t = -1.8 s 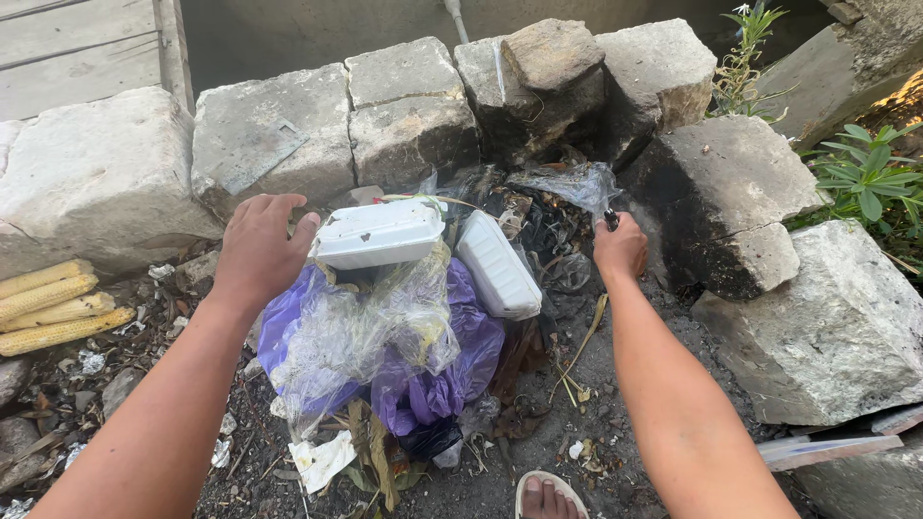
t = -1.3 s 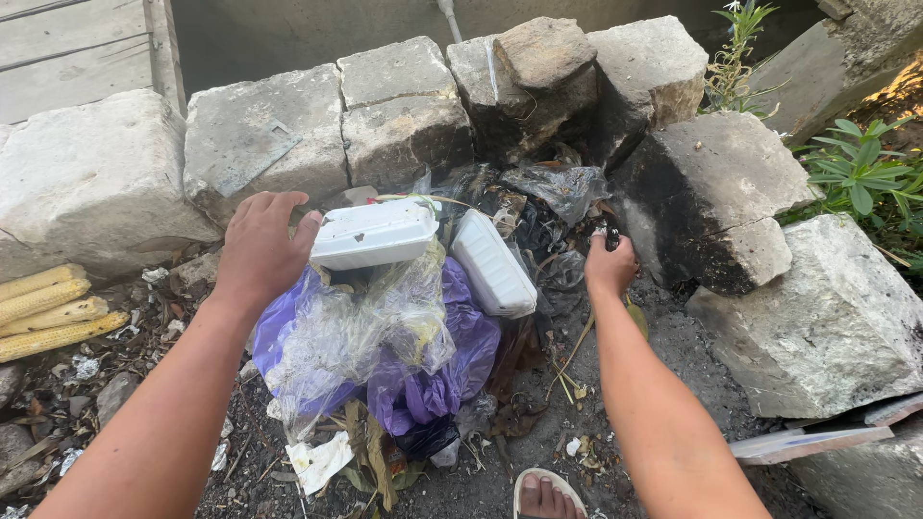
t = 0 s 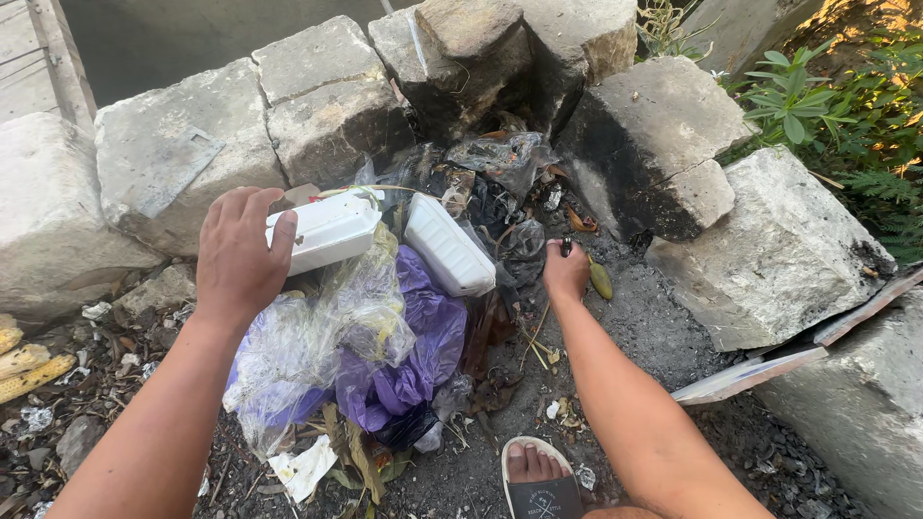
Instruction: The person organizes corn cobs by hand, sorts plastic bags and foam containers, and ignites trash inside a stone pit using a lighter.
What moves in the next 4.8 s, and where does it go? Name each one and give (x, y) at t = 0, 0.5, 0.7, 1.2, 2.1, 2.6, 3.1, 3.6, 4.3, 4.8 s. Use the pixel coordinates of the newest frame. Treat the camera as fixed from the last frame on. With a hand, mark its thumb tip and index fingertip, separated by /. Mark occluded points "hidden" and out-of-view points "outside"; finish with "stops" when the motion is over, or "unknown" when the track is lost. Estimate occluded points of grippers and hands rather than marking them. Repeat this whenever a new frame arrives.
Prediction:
black lighter: (565, 248) (577, 254) (554, 264) (542, 284) (585, 277) (532, 276) (568, 283) (566, 311) (550, 248) (518, 185)
left hand: (291, 216)/(275, 191) (286, 220)/(271, 195) (284, 220)/(270, 196) (276, 223)/(262, 199) (273, 228)/(258, 202) (268, 226)/(252, 200) (264, 228)/(248, 202) (262, 229)/(246, 203) (353, 201)/(339, 171) (415, 179)/(402, 146)
right hand: (552, 240)/(556, 245) (567, 243)/(570, 255) (545, 264)/(548, 271) (526, 296)/(535, 301) (571, 282)/(583, 284) (530, 285)/(534, 262) (561, 287)/(570, 277) (562, 318)/(573, 304) (525, 251)/(526, 233) (527, 199)/(529, 181)

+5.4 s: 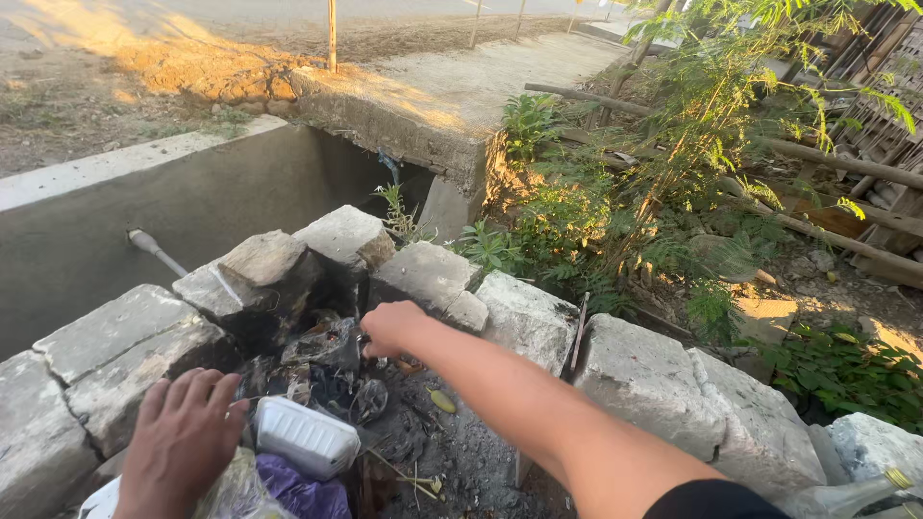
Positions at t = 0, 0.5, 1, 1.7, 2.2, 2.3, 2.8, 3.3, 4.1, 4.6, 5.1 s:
black lighter: (363, 342) (352, 346) (342, 350) (370, 399) (389, 432) (388, 431) hidden hidden hidden hidden hidden
left hand: (239, 399)/(225, 372) (264, 402)/(241, 370) (270, 389)/(245, 349) (276, 394)/(251, 356) (261, 397)/(237, 361) stops
right hand: (367, 355)/(370, 333) (343, 399)/(337, 390) (328, 360)/(335, 355) (394, 402)/(373, 435) (397, 404)/(378, 439) (397, 404)/(378, 440) (398, 406)/(380, 441) (397, 406)/(380, 443) (395, 411)/(378, 448) stops

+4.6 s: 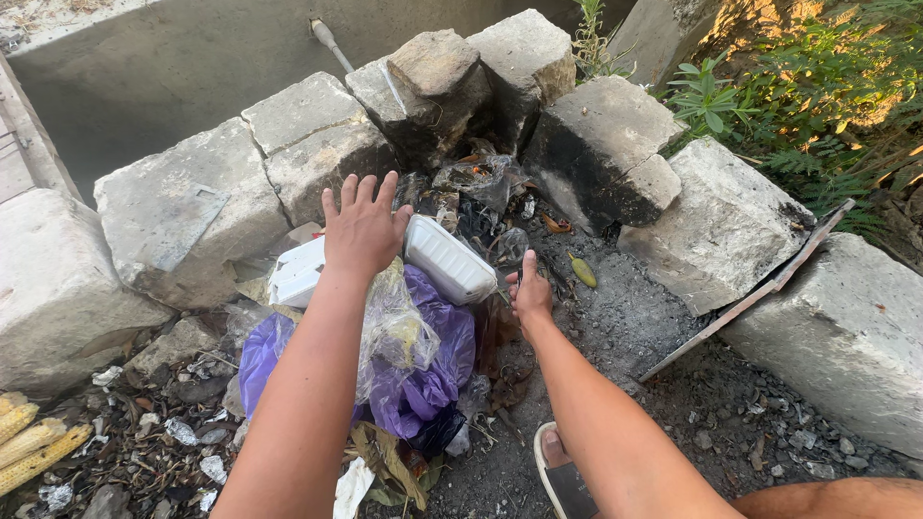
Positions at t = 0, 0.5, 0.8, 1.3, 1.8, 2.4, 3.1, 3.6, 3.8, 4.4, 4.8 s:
black lighter: hidden hidden hidden hidden hidden (501, 274) (498, 278) (488, 285) (502, 275) (572, 269) (566, 274)
white foam clamshell container: (450, 259) (450, 259) (450, 259) (450, 259) (450, 259) (448, 258) (445, 257) (442, 257) (447, 246) (524, 214) (542, 218)
left hand: (408, 209)/(390, 170) (407, 210)/(391, 170) (407, 209)/(391, 170) (408, 208)/(390, 168) (409, 209)/(390, 170) (389, 208)/(369, 188) (344, 203)/(327, 186) (353, 204)/(338, 187) (358, 200)/(343, 185) (359, 196)/(345, 180) (350, 197)/(335, 180)
right hand: (532, 252)/(507, 283) (530, 254)/(506, 283) (531, 255)/(506, 283) (531, 255)/(505, 283) (530, 254)/(505, 282) (475, 277)/(493, 262) (484, 272)/(491, 267) (478, 275)/(483, 269) (492, 264)/(496, 259) (559, 252)/(557, 257) (565, 262)/(561, 269)

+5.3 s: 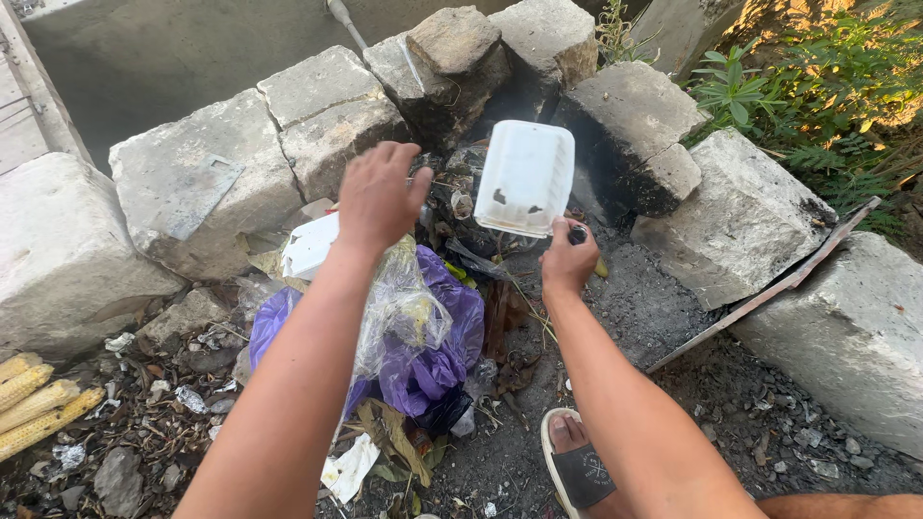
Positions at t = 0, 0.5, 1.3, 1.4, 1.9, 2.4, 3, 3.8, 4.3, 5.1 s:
black lighter: (575, 235) (529, 233) (566, 221) (570, 219) (589, 215) (605, 220) (620, 223) (644, 224) (666, 246) (635, 258)
white foam clamshell container: (525, 179) (473, 163) (502, 161) (504, 164) (506, 163) (532, 164) (555, 174) (565, 178) (562, 200) (570, 202)
left hand: (426, 173)/(410, 150) (496, 195)/(408, 141) (489, 189)/(437, 140) (487, 190)/(438, 141) (457, 165)/(432, 138) (442, 150)/(422, 136) (515, 199)/(511, 178) (520, 231)/(522, 217) (493, 227)/(502, 215) (504, 219)/(503, 210)
right hand: (559, 224)/(555, 231) (512, 211)/(515, 211) (551, 201)/(551, 208) (557, 200)/(556, 207) (575, 200)/(572, 207) (592, 203)/(587, 212) (610, 204)/(614, 210) (630, 210)/(626, 215) (647, 233)/(639, 235) (628, 240)/(615, 246)

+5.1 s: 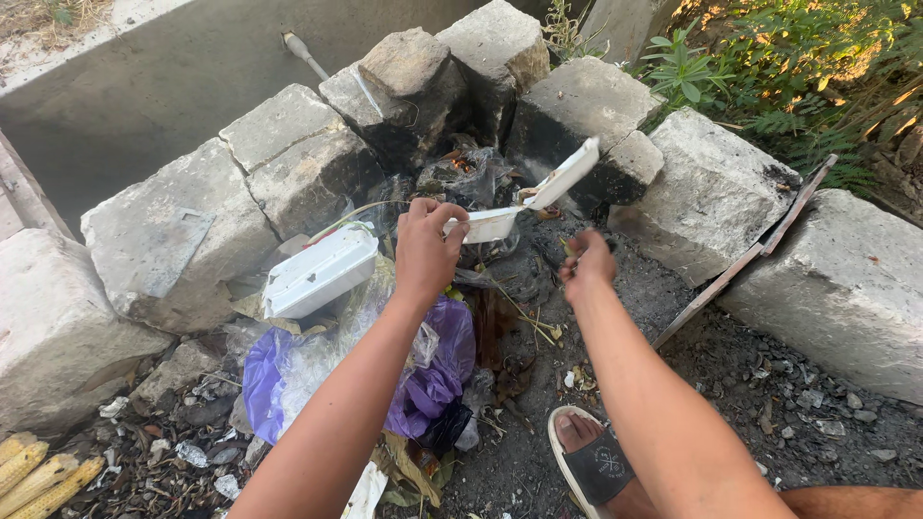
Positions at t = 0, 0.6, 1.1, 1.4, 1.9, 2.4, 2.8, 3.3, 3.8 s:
black lighter: (606, 245) (562, 261) (576, 259) (580, 245) (551, 194) (538, 189) (528, 178) (548, 235) (531, 248)
white foam clamshell container: (522, 202) (487, 246) (502, 228) (510, 216) (486, 160) (479, 167) (476, 173) (497, 202) (499, 206)
left hand: (467, 226)/(465, 217) (449, 244)/(445, 241) (442, 236)/(445, 235) (460, 219)/(441, 208) (435, 175)/(405, 146) (406, 150)/(381, 124) (362, 155)/(342, 132) (310, 183)/(292, 164) (283, 216)/(261, 199)
right hand: (596, 229)/(585, 236) (552, 234)/(541, 252) (545, 250)/(550, 240) (553, 235)/(560, 227) (526, 186)/(534, 179) (515, 181)/(527, 179) (508, 180)/(518, 178) (532, 226)/(533, 226) (513, 243)/(516, 243)

